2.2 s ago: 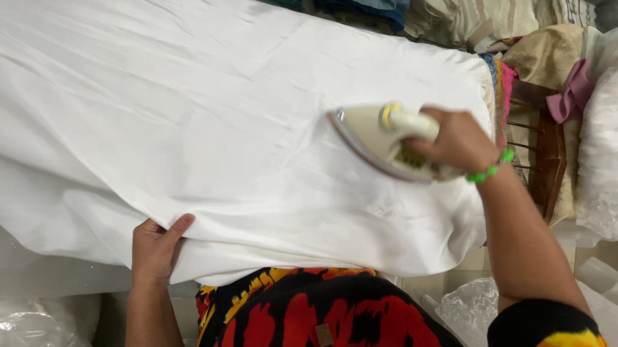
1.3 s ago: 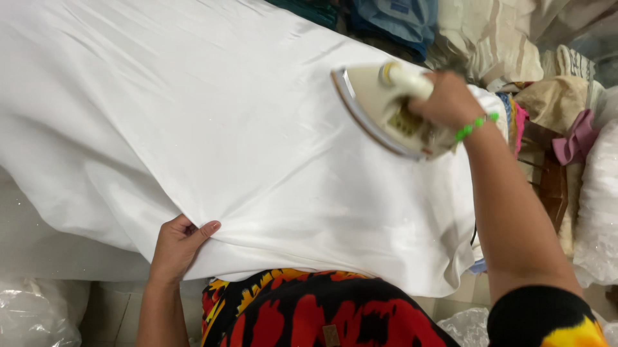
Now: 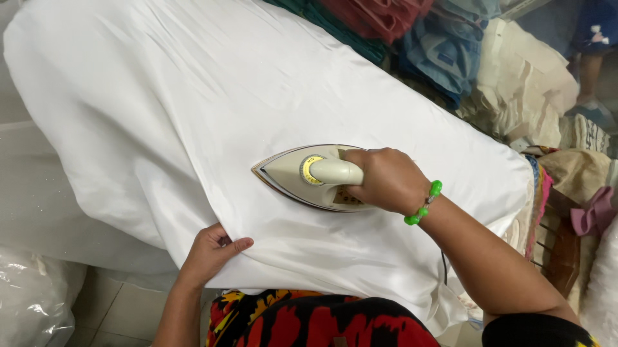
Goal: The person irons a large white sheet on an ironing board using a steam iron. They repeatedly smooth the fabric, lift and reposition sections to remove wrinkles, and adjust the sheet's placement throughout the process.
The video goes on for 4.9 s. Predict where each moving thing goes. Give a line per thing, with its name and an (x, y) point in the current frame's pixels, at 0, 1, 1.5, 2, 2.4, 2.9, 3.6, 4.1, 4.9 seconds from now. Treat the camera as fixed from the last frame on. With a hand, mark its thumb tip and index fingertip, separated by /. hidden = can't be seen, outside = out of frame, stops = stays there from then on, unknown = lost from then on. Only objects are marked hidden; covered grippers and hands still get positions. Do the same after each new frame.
cream electric iron: (319, 177) (260, 109) (208, 52) (144, 39) (142, 7) (244, 15) (358, 160) (237, 89) (254, 125)
large white satin sheet: (251, 149) (253, 162) (262, 144) (262, 144) (258, 137) (273, 139) (275, 157) (280, 156) (267, 147)
left hand: (252, 247)/(248, 247) (220, 199)/(217, 219) (193, 186)/(196, 195) (149, 122)/(137, 134) (148, 120)/(97, 121) (143, 123)/(103, 120) (201, 143)/(187, 163) (199, 153)/(195, 166) (197, 155)/(199, 169)
right hand: (352, 191)/(344, 168) (286, 103)/(278, 94) (227, 34)/(221, 23) (157, 23)/(153, 15) outside outside (363, 156)/(364, 107) (234, 83)/(220, 33) (256, 123)/(240, 68)

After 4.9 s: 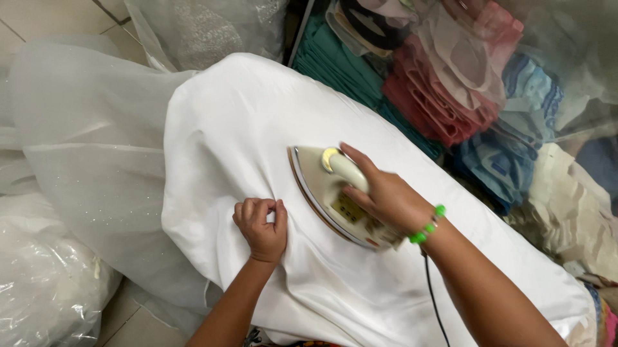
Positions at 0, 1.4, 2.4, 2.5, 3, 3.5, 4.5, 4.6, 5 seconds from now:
cream electric iron: (343, 196) (299, 93) (474, 236) (463, 247) (338, 156) (354, 234) (235, 101) (247, 100) (301, 104)
large white satin sheet: (333, 212) (326, 199) (342, 219) (343, 220) (343, 223) (336, 198) (321, 201) (324, 203) (337, 205)
left hand: (279, 206)/(277, 218) (278, 211)/(279, 190) (274, 208)/(275, 190) (274, 208)/(276, 190) (270, 207)/(261, 186) (261, 208)/(235, 181) (252, 207)/(228, 181) stops
right hand: (346, 195)/(343, 151) (294, 90)/(292, 49) (475, 236)/(487, 195) (467, 248)/(477, 209) (345, 151)/(347, 120) (377, 246)/(357, 201) (233, 92)/(224, 67) (247, 92)/(237, 65) (312, 95)/(298, 70)

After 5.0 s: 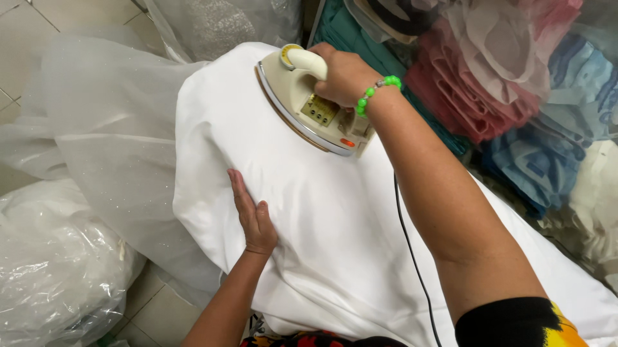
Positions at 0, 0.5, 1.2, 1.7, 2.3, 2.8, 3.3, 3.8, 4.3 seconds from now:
cream electric iron: (312, 101) (396, 140) (315, 223) (278, 92) (369, 200) (392, 208) (274, 113) (403, 252) outside
large white satin sheet: (348, 207) (369, 229) (424, 279) (399, 247) (393, 250) (387, 248) (382, 246) (394, 251) (410, 249)
left hand: (260, 208)/(237, 180) (267, 213)/(248, 186) (310, 184)/(293, 183) (280, 52)/(260, 52) (389, 186)/(367, 162) (411, 194)/(388, 170) (280, 85)/(263, 77) (418, 242)/(400, 220) outside/(562, 332)
right hand: (323, 92)/(309, 63) (407, 136)/(407, 103) (367, 211)/(363, 187) (552, 341)/(584, 339) outside outside outside outside outside

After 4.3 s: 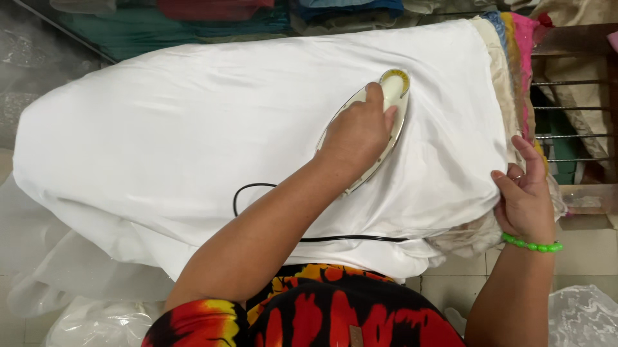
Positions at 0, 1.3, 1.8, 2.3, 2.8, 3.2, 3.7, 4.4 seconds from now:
cream electric iron: (372, 130) (259, 153) (331, 152) (398, 106) (425, 165) (441, 117) (438, 140) (243, 81)
large white satin sheet: (270, 145) (286, 145) (291, 128) (305, 129) (320, 121) (326, 116) (324, 117) (316, 140)
left hand: (394, 115)/(374, 105) (258, 142)/(248, 122) (342, 157)/(333, 122) (415, 91)/(399, 70) (443, 185)/(440, 153) (465, 112)/(452, 89) (467, 149)/(454, 124) (237, 50)/(216, 52)
right hand: (496, 180)/(516, 146) (497, 176)/(503, 153) (494, 191)/(495, 178) (499, 197)/(506, 178) (498, 205)/(521, 179) (496, 203)/(520, 181) (498, 205)/(521, 186) (501, 206)/(525, 184)

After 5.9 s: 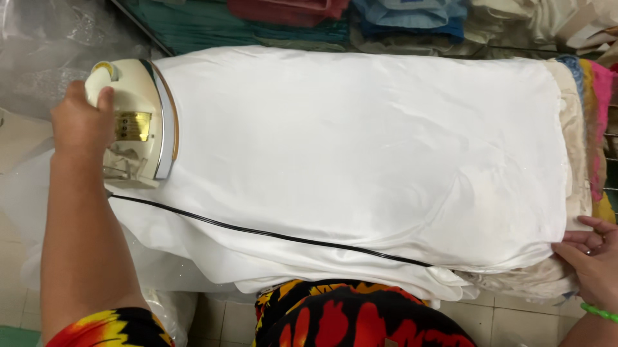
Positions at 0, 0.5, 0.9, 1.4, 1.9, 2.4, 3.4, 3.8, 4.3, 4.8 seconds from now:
cream electric iron: (133, 121) (229, 185) (188, 88) (282, 204) (321, 110) (466, 223) (406, 227) (529, 119) (520, 262) outside
large white satin sheet: (338, 164) (325, 162) (326, 163) (338, 164) (364, 176) (364, 176) (332, 161) (344, 162) (346, 155) (368, 154)
left hand: (105, 95)/(93, 101) (224, 175)/(205, 158) (173, 53)/(156, 60) (287, 211)/(276, 180) (327, 82)/(309, 77) (488, 212)/(473, 187) (308, 146)/(298, 118) (318, 147)/(307, 117) (330, 138)/(324, 103) (331, 168)/(329, 131)
right hand: (557, 248)/(586, 226) (555, 248)/(575, 222) (553, 243)/(574, 219) (548, 244)/(573, 222) (561, 254)/(589, 241) (490, 238)/(490, 239) (407, 252)/(422, 225) (537, 104)/(576, 93) (551, 282)/(553, 266) outside

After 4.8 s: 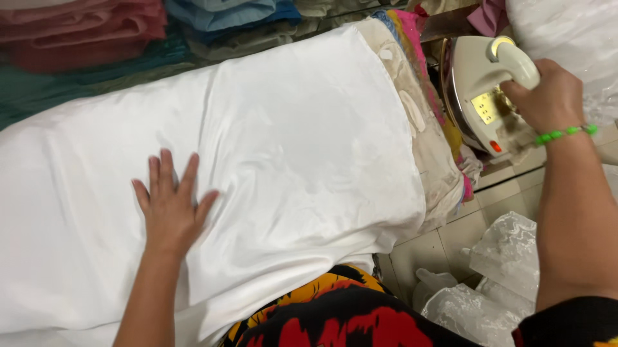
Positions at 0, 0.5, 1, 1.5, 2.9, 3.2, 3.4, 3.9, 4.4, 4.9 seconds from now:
cream electric iron: (488, 96) (482, 84) (478, 82) stops
large white satin sheet: (227, 178) (229, 175) (223, 185) (163, 254) (203, 209) (227, 199) (225, 202) (225, 226) (232, 197) (197, 217)
left hand: (215, 198)/(195, 163) (210, 233)/(208, 228) (208, 232)/(208, 230) (259, 283)/(259, 284) outside (105, 346)/(107, 346) outside outside outside outside
right hand: (508, 91)/(523, 86) (485, 67)/(517, 56) (481, 37)/(498, 15) (328, 110)/(363, 76) unknown

